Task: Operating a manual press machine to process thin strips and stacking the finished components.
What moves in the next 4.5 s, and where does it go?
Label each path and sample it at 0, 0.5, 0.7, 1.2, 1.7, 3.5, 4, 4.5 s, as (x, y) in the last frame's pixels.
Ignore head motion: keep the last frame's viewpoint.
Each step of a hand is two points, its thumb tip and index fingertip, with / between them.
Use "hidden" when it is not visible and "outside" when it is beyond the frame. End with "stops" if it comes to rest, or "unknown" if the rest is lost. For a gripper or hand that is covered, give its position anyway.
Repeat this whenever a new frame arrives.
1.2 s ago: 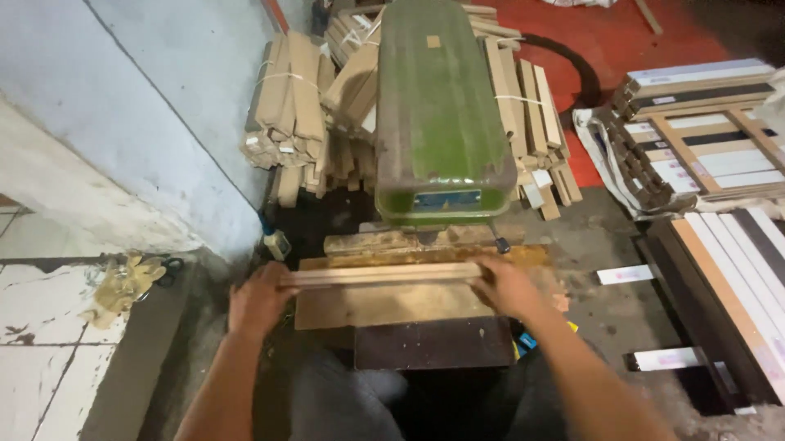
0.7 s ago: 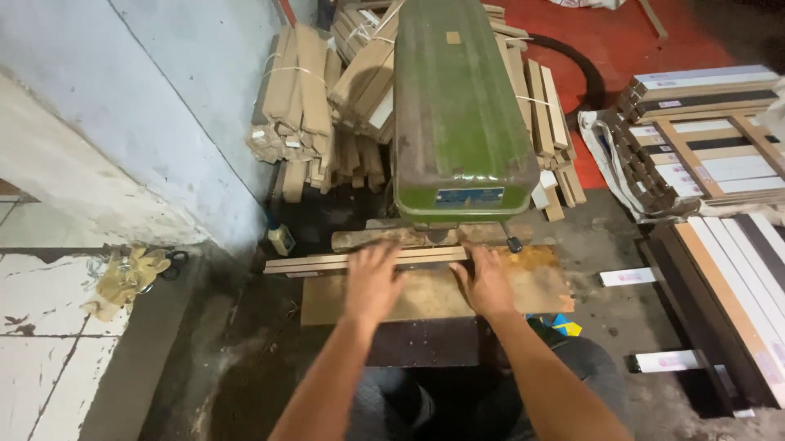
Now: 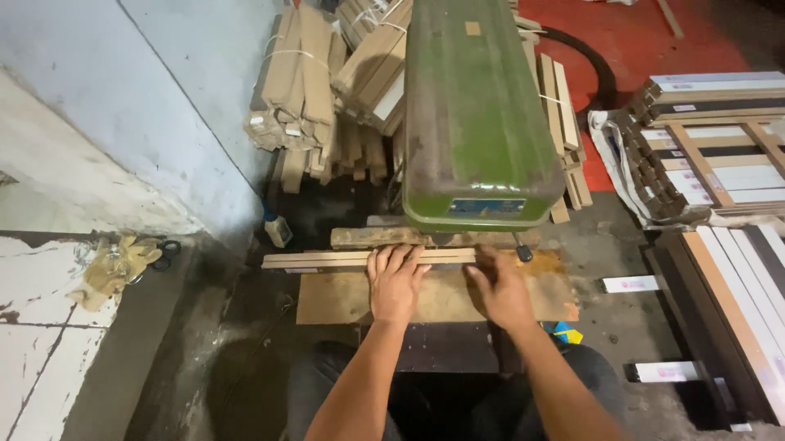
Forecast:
bunch of thin wooden strips: (369, 258) (370, 258) (370, 260) (369, 258) (370, 249) (370, 254) (437, 312) (578, 432)
left hand: (428, 263)/(419, 249) (426, 265)/(420, 248) (425, 266)/(420, 249) (425, 264)/(422, 247) (427, 258)/(424, 241) (364, 262)/(368, 233) unknown
right hand: (468, 270)/(481, 253) (514, 252)/(514, 253) (507, 241)/(516, 244) (521, 245)/(516, 255) (524, 256)/(518, 258) (584, 388)/(571, 396) outside outside

